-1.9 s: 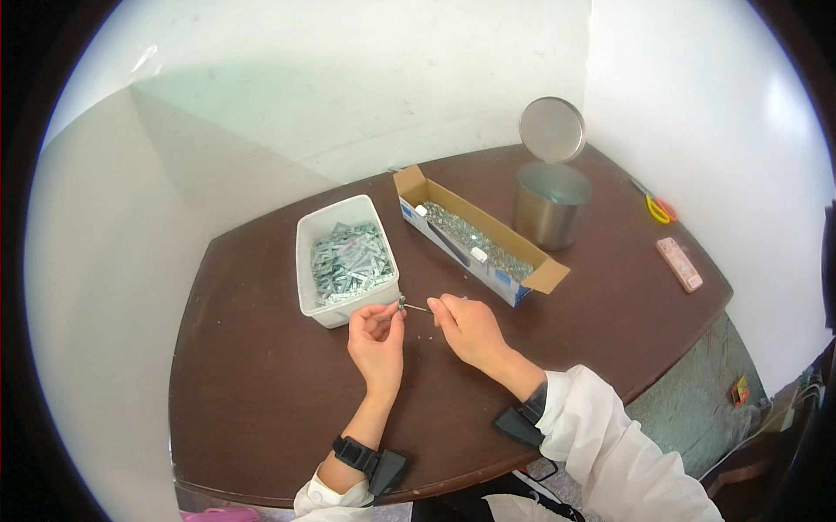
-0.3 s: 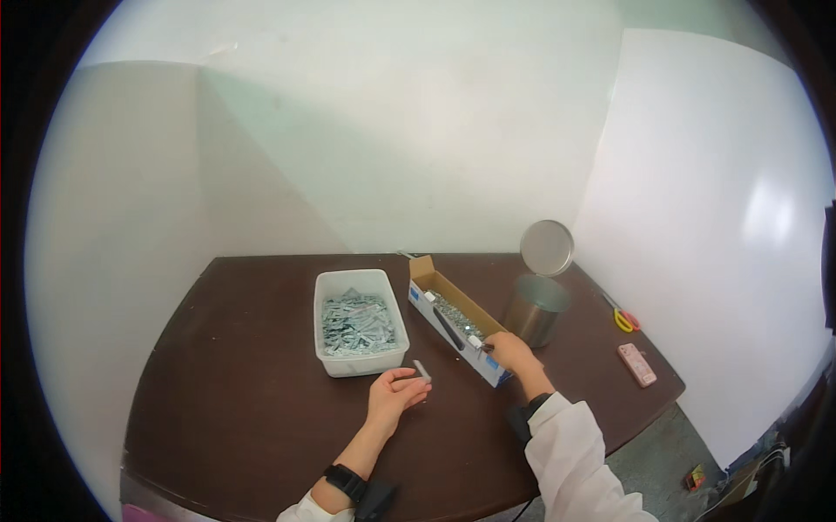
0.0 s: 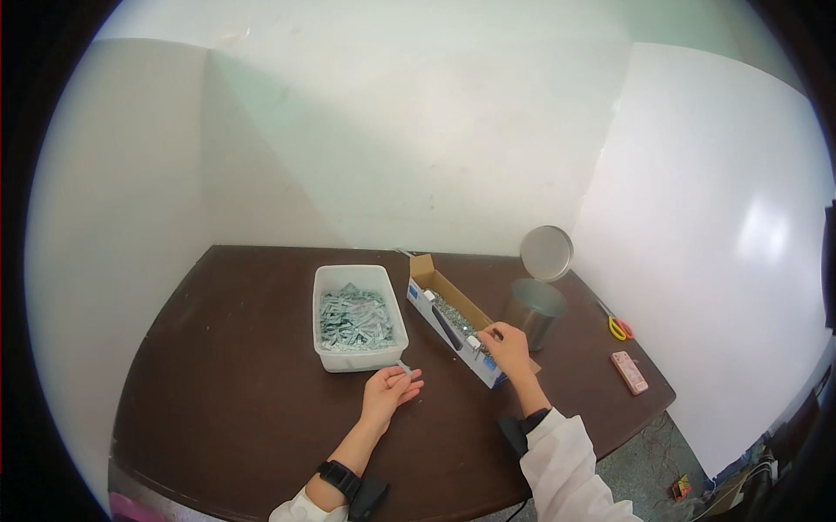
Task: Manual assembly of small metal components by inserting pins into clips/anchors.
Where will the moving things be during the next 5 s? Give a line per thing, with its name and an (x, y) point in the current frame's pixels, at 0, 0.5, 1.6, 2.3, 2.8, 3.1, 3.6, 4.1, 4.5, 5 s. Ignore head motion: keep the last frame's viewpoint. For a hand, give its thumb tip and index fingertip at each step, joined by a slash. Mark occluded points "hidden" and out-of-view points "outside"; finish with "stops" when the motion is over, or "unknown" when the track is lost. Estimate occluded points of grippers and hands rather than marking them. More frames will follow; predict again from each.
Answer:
small black-handled screwdriver: (496, 335) (437, 382) (441, 385) (437, 380) (439, 381) (443, 380) (443, 382) (436, 378) (424, 383) (431, 384)
left hand: (408, 375)/(407, 369) (408, 380)/(405, 373) (405, 383)/(400, 374) (409, 383)/(412, 376) (409, 383)/(405, 374) (412, 384)/(405, 373) (410, 384)/(402, 372) (407, 380)/(399, 372) (398, 374)/(388, 369) (402, 376)/(392, 372)
right hand: (480, 340)/(485, 337) (416, 390)/(414, 387) (418, 386)/(416, 386) (420, 383)/(421, 380) (421, 383)/(422, 381) (424, 382)/(424, 380) (422, 382)/(421, 382) (422, 379)/(425, 376) (422, 385)/(431, 382) (424, 383)/(431, 380)

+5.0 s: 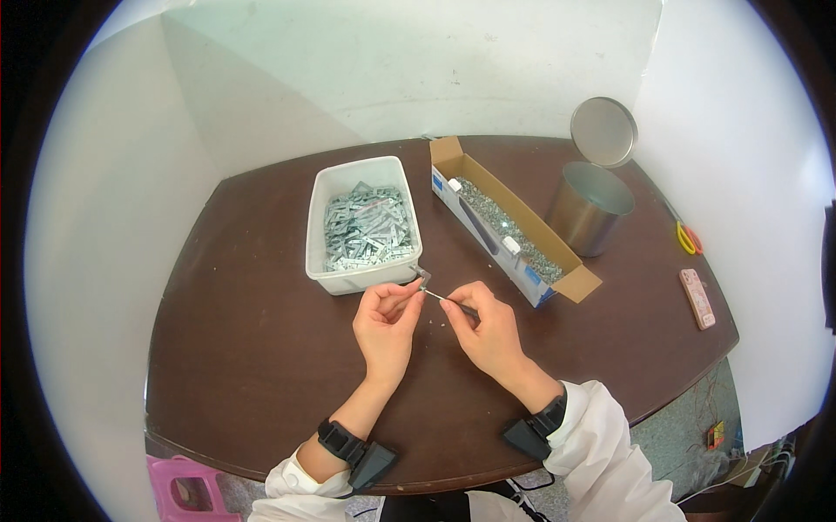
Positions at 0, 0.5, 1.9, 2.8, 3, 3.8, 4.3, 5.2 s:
small black-handled screwdriver: (456, 305) (455, 303) (460, 281) (526, 242) (539, 234) (478, 293) (481, 299) (483, 303)
L-shaped metal bracket: (423, 275) (421, 277) (420, 278) (439, 325) (438, 336) (447, 327) (446, 316) (434, 310)
left hand: (419, 296)/(406, 290) (420, 297)/(406, 291) (416, 292)/(409, 280) (449, 304)/(443, 290) (444, 300)/(445, 294) (443, 313)/(436, 292) (443, 311)/(429, 289) (444, 312)/(436, 292)
right hand: (447, 304)/(457, 299) (447, 306)/(456, 298) (469, 287)/(470, 291) (550, 259)/(553, 254) (523, 251)/(527, 242) (450, 308)/(452, 302) (454, 305)/(456, 302) (456, 307)/(457, 293)

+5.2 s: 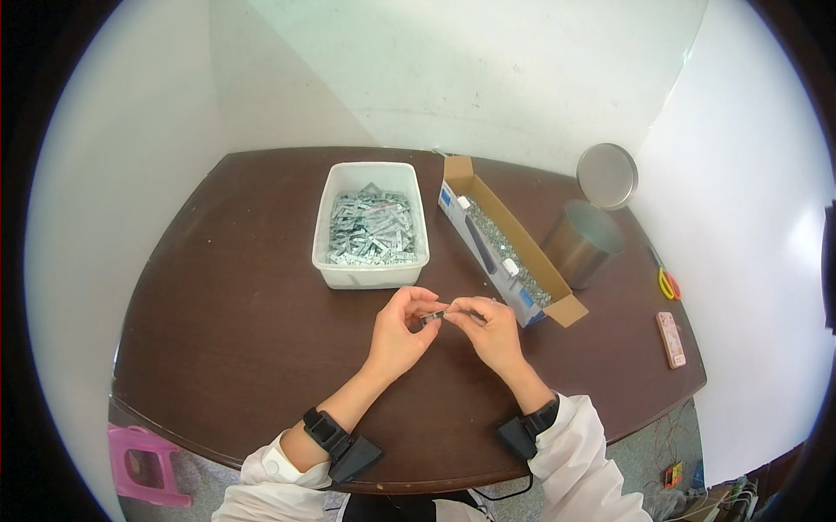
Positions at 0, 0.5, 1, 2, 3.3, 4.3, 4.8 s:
small black-handled screwdriver: (475, 317) (474, 315) (468, 306) (454, 313) (474, 302) (515, 260) (533, 242)
L-shaped metal bracket: (428, 317) (436, 321) (430, 323) (410, 304) (431, 323) (583, 213) hidden
tiny silver screw: (443, 313) (444, 309) (438, 309) (422, 297) hidden hidden hidden
left hand: (437, 321)/(433, 300) (440, 316)/(430, 299) (433, 314)/(418, 297) (418, 304)/(401, 295) (427, 308)/(413, 294) (445, 314)/(445, 309) (447, 327)/(445, 321)
right hand: (450, 317)/(452, 305) (451, 314)/(452, 303) (451, 311)/(457, 302) (447, 313)/(457, 308) (459, 299)/(460, 315) (598, 211)/(601, 211) (530, 243)/(533, 247)

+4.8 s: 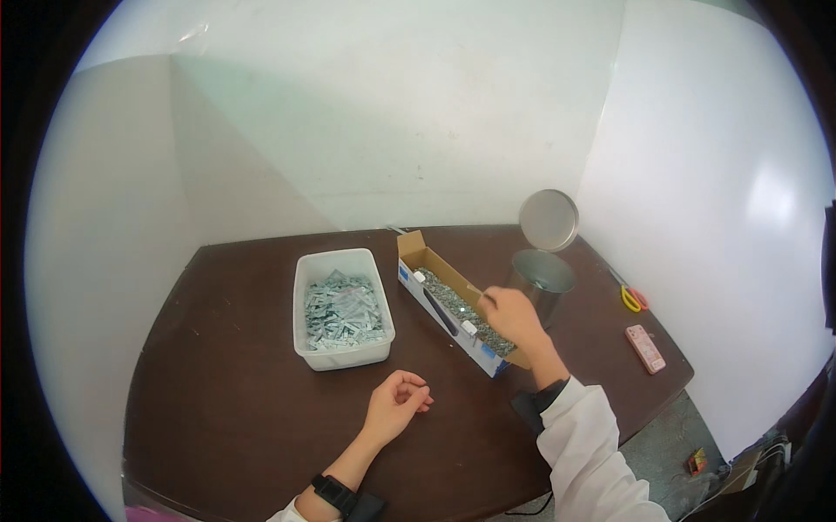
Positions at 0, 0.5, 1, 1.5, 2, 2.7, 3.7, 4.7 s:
small black-handled screwdriver: (490, 299) hidden hidden hidden (431, 355) (438, 372) (439, 377) (428, 380)
L-shaped metal bracket: hidden hidden hidden (317, 293) (383, 373) (399, 386) (394, 383) (387, 378)
tiny silver screw: hidden hidden hidden hidden hidden hidden (415, 377) (397, 372)
left hand: (426, 389)/(423, 385) (371, 355)/(369, 352) (330, 325)/(322, 314) (322, 302)/(313, 286) (380, 363)/(382, 353) (412, 382)/(405, 367) (410, 382)/(393, 369) (394, 378)/(378, 370)
right hand: (487, 301)/(491, 304) (481, 336)/(480, 337) (470, 334)/(472, 330) (472, 330)/(477, 323) (421, 358)/(424, 355) (415, 382)/(423, 381) (422, 377)/(425, 372) (420, 382)/(430, 374)

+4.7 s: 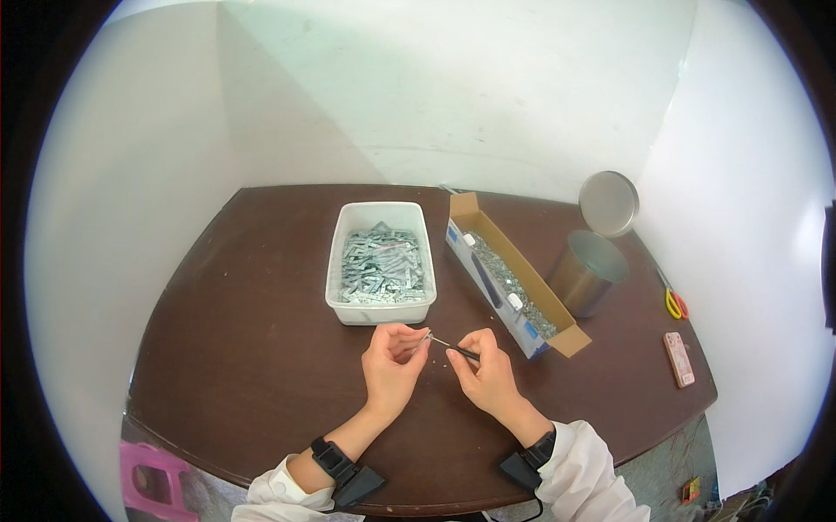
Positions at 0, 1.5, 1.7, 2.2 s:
L-shaped metal bracket: (418, 342) (414, 344) (427, 342) (439, 344)
left hand: (426, 343)/(411, 331) (424, 343)/(412, 333) (428, 344)/(421, 331) (440, 347)/(435, 332)
right hand: (452, 351)/(464, 344) (529, 303)/(532, 305) (533, 308)/(540, 308) (542, 313)/(542, 309)

